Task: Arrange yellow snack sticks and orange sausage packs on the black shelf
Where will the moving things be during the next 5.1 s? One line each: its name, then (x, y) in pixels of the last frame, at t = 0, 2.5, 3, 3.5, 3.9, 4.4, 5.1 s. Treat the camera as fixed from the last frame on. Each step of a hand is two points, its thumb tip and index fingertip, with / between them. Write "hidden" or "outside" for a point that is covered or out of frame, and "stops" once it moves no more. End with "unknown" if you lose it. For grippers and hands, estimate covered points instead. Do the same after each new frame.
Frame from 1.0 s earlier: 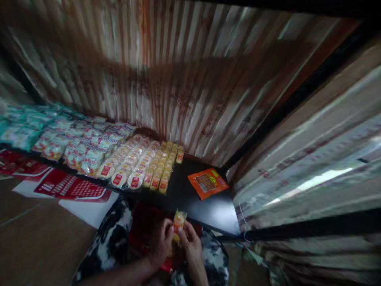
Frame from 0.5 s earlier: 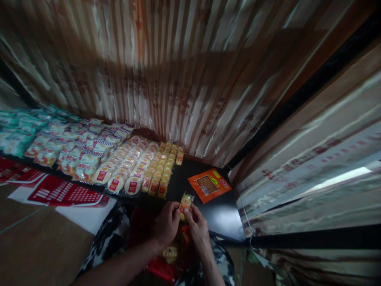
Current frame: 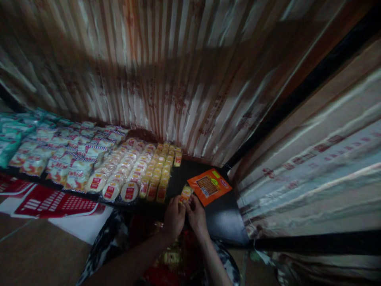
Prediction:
small yellow wrapped snack with red label: (186, 195) (176, 165) stops
right hand: (185, 201)/(186, 196) (178, 169)/(179, 163) (179, 170)/(179, 164) unknown

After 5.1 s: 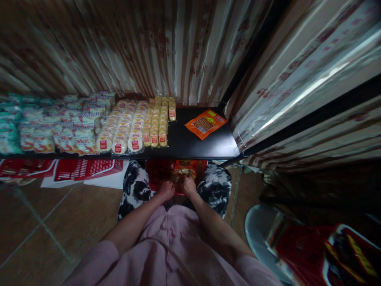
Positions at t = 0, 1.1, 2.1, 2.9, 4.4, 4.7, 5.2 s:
left hand: (172, 188)/(174, 189) (174, 184)/(176, 183) (176, 184)/(176, 180) (170, 180)/(173, 182) (167, 170)/(168, 174) (167, 169)/(169, 174) (168, 167)/(171, 172)
right hand: (182, 182)/(182, 178) (177, 180)/(177, 177) (184, 170)/(182, 174) (178, 179)/(179, 176) (177, 178)/(177, 180) (178, 178)/(178, 182) (175, 179)/(175, 178)

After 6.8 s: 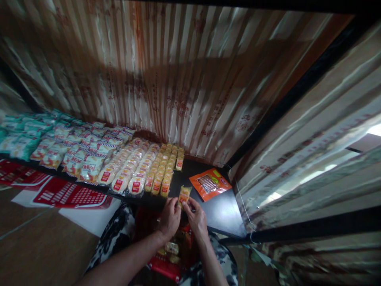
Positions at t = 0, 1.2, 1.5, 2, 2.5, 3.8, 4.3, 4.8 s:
small yellow wrapped snack with red label: (184, 196) (181, 175) (180, 170) (180, 168) stops
left hand: (177, 206)/(180, 200) (180, 184)/(180, 178) (180, 181)/(180, 176) (180, 179)/(180, 173) (182, 179)/(181, 172) (180, 179)/(180, 174) stops
right hand: (184, 202)/(184, 199) (183, 177)/(183, 175) (182, 174)/(182, 171) (181, 171)/(181, 169) (181, 172)/(181, 169) (188, 158)/(187, 159) (187, 156)/(185, 156) unknown

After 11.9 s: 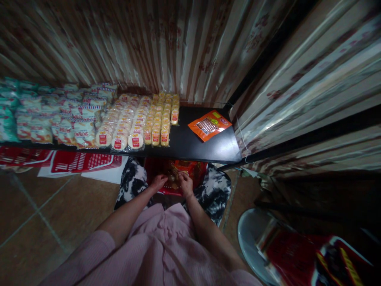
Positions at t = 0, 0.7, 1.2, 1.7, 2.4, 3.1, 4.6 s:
small yellow wrapped snack with red label: (173, 178) (171, 178) (173, 179) (177, 175) (173, 176) (173, 177) (182, 172)
left hand: (168, 179)/(169, 178) (171, 171)/(170, 170) (172, 176)/(171, 174) (176, 179)/(174, 174) (172, 177)/(172, 176) (172, 176)/(173, 177) (176, 179)/(179, 174)

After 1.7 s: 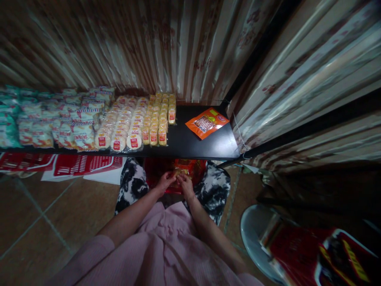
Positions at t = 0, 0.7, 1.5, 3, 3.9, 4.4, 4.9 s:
small yellow wrapped snack with red label: (177, 174) (172, 175) (173, 176) (181, 171) (185, 147) (181, 138) (177, 129)
left hand: (176, 178)/(174, 173) (171, 176)/(172, 175) (172, 175)/(172, 176) (175, 178)/(178, 173) (176, 157)/(181, 148) (177, 152)/(180, 141) (180, 142)/(181, 135)
right hand: (177, 176)/(178, 175) (177, 176)/(176, 174) (176, 176)/(175, 175) (182, 177)/(183, 173) (185, 153)/(188, 148) (182, 143)/(184, 140) (180, 135)/(179, 131)

